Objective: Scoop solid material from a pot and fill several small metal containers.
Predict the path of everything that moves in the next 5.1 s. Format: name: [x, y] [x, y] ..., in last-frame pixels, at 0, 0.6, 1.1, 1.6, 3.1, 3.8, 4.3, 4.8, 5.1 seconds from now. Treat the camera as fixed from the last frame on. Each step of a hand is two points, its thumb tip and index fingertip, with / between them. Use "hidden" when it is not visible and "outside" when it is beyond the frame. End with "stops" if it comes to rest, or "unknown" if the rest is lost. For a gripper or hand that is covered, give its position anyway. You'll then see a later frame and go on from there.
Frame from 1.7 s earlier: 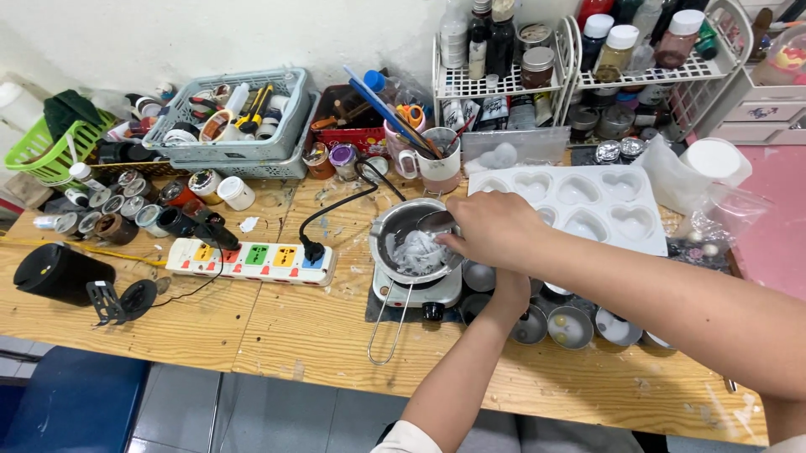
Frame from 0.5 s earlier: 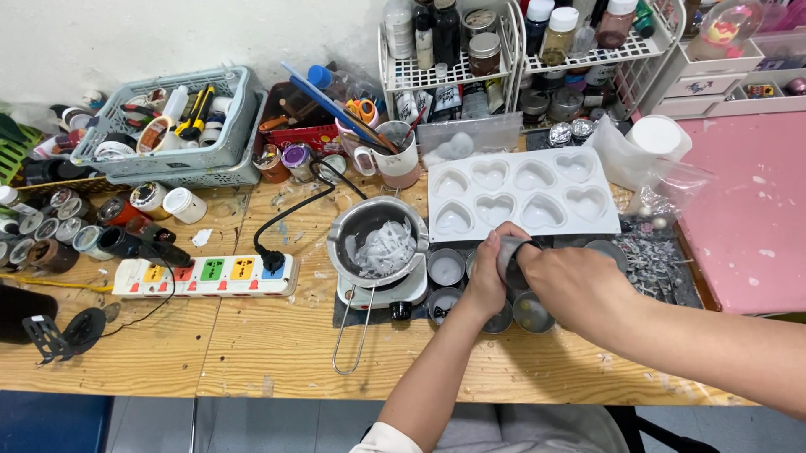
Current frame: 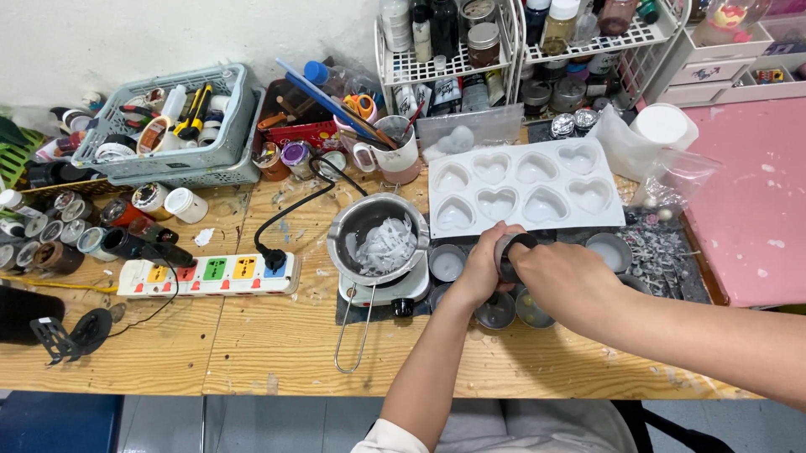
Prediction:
small round metal tin: [511, 255] [511, 256] [502, 255] hidden [497, 238] [492, 247] [502, 252] [506, 259] [507, 260]
metal spoon: hidden hidden [500, 259] [426, 211] [503, 235] hidden hidden hidden [503, 251]
left hand: [499, 221]/[528, 243] [495, 223]/[518, 246] [495, 223]/[511, 252] [481, 215]/[498, 229] [468, 226]/[504, 216] [466, 232]/[501, 229] [489, 225]/[519, 243] [498, 232]/[510, 257] [500, 237]/[499, 263]
right hand: [541, 275]/[536, 267] [537, 277]/[528, 266] [526, 275]/[523, 268] [415, 224]/[437, 218] [547, 252]/[539, 243] [524, 263]/[522, 253] [530, 264]/[532, 259] [531, 270]/[530, 262] [522, 275]/[526, 268]

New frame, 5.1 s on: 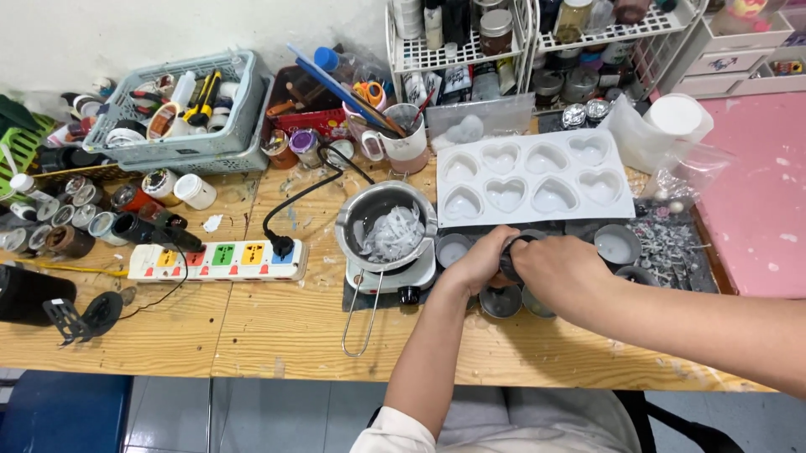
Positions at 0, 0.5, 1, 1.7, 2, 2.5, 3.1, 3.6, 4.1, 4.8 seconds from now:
small round metal tin: [519, 253] [522, 243] [494, 223] [498, 243] [497, 230] [515, 228] [519, 243] [521, 237] [520, 245] [515, 239]
metal spoon: [516, 243] [536, 232] [578, 267] [417, 196] [481, 197] [520, 220] [517, 232] [529, 229] [534, 233] [527, 220]
left hand: [512, 229]/[511, 255] [502, 217]/[528, 232] [462, 214]/[496, 221] [472, 200]/[513, 225] [468, 202]/[517, 221] [487, 205]/[518, 234] [505, 212]/[516, 248] [493, 216]/[524, 220] [498, 222]/[526, 231] [493, 222]/[515, 224]
right hand: [535, 267]/[539, 261] [537, 261]/[540, 260] [499, 230]/[506, 251] [418, 217]/[432, 186] [502, 203]/[499, 194] [564, 231]/[556, 208] [560, 238]/[549, 226] [564, 248]/[565, 241] [564, 250]/[562, 243] [540, 232]/[556, 225]

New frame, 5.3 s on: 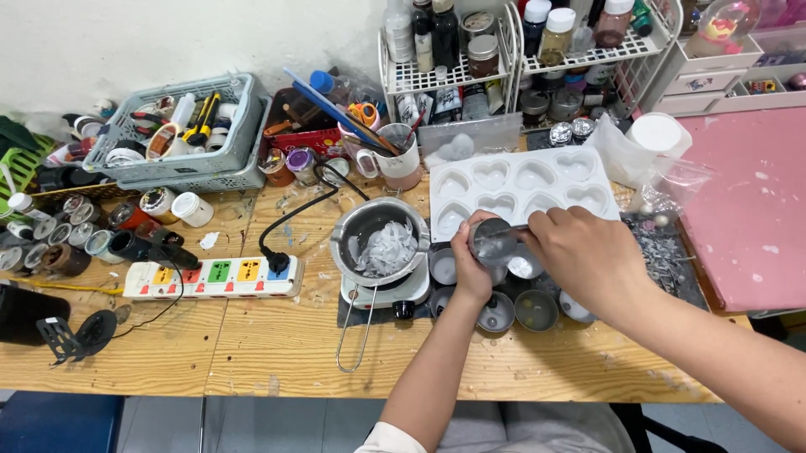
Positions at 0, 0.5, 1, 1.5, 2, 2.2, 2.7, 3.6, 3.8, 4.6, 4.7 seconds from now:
small round metal tin: [492, 242] [501, 244] [523, 262] [520, 265] [512, 259] [499, 242] [498, 242] [497, 240] [498, 238] [510, 256] [517, 260]
metal spoon: [510, 230] [507, 246] [537, 269] [567, 292] [598, 316] [587, 289] [401, 213] [531, 214] [530, 226] [574, 283] [580, 290]
left hand: [461, 221]/[495, 225] [477, 218]/[509, 238] [508, 236]/[527, 251] [507, 245]/[524, 251] [489, 237]/[522, 239] [471, 226]/[503, 227] [467, 218]/[493, 240] [466, 218]/[505, 225] [469, 216]/[502, 223] [492, 224]/[515, 246] [500, 229]/[517, 252]
right hand: [526, 239]/[549, 237] [555, 251]/[553, 246] [553, 276]/[553, 273] [539, 280]/[545, 283] [517, 265]/[529, 285] [509, 253]/[526, 283] [393, 226]/[416, 226] [539, 222]/[531, 214] [540, 230]/[529, 215] [547, 265]/[547, 261] [550, 272]/[552, 269]

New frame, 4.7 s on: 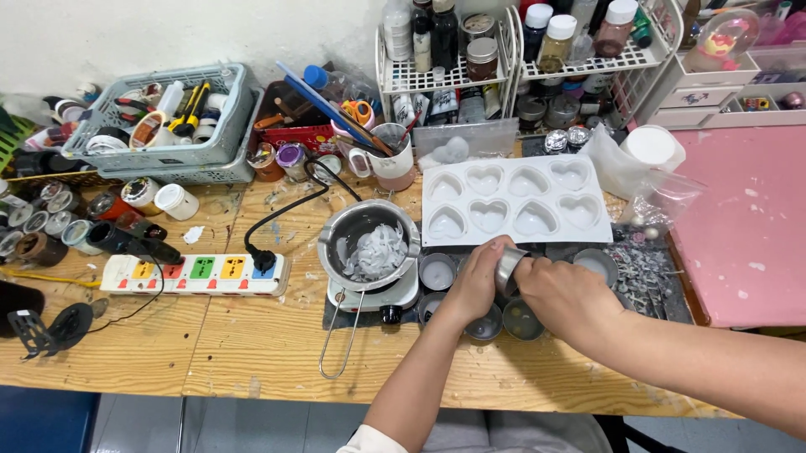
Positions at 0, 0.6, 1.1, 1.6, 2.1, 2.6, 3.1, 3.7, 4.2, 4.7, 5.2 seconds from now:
small round metal tin: [510, 271] [506, 267] [480, 242] [483, 250] [486, 258] [508, 261] [514, 269] [514, 278] [501, 267] [496, 268] [492, 269]
metal spoon: [572, 304] [606, 352] [554, 289] [392, 223] [431, 215] [510, 257] hidden hidden [589, 335] [418, 221] [404, 222]
left hand: [495, 238]/[511, 262] [486, 251]/[517, 253] [445, 233]/[481, 229] [465, 231]/[486, 236] [456, 232]/[499, 237] [483, 227]/[517, 242] [490, 237]/[518, 255] [498, 259]/[519, 264] [472, 253]/[508, 252] [474, 237]/[496, 252] [465, 233]/[493, 230]
right hand: [542, 284]/[545, 281] [512, 283]/[524, 284] [481, 249]/[495, 275] [389, 236]/[422, 224] [444, 224]/[454, 209] [557, 267]/[544, 247] [547, 285]/[553, 282] [547, 299]/[547, 300] [503, 279]/[515, 306] [411, 234]/[450, 233] [401, 230]/[434, 213]

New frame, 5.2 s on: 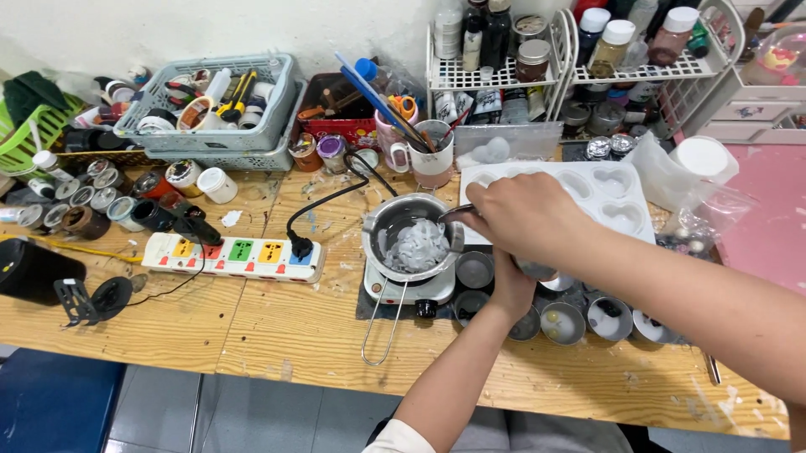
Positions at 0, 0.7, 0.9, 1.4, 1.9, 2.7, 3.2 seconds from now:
small round metal tin: [535, 268] [557, 268] [555, 268] [562, 273] [561, 275] [553, 264] hidden
metal spoon: [461, 211] hidden hidden hidden [580, 261] [641, 331] [474, 214]
left hand: [511, 230]/[539, 230] [534, 235]/[566, 261] [532, 233]/[563, 258] [542, 238]/[566, 261] [544, 244]/[568, 270] [524, 238]/[562, 249] [512, 228]/[537, 245]
right hand: [459, 219]/[492, 205] [613, 282]/[602, 267] [610, 291]/[606, 279] [605, 291]/[605, 281] [601, 303]/[595, 293] [553, 270]/[563, 297] [466, 225]/[499, 229]

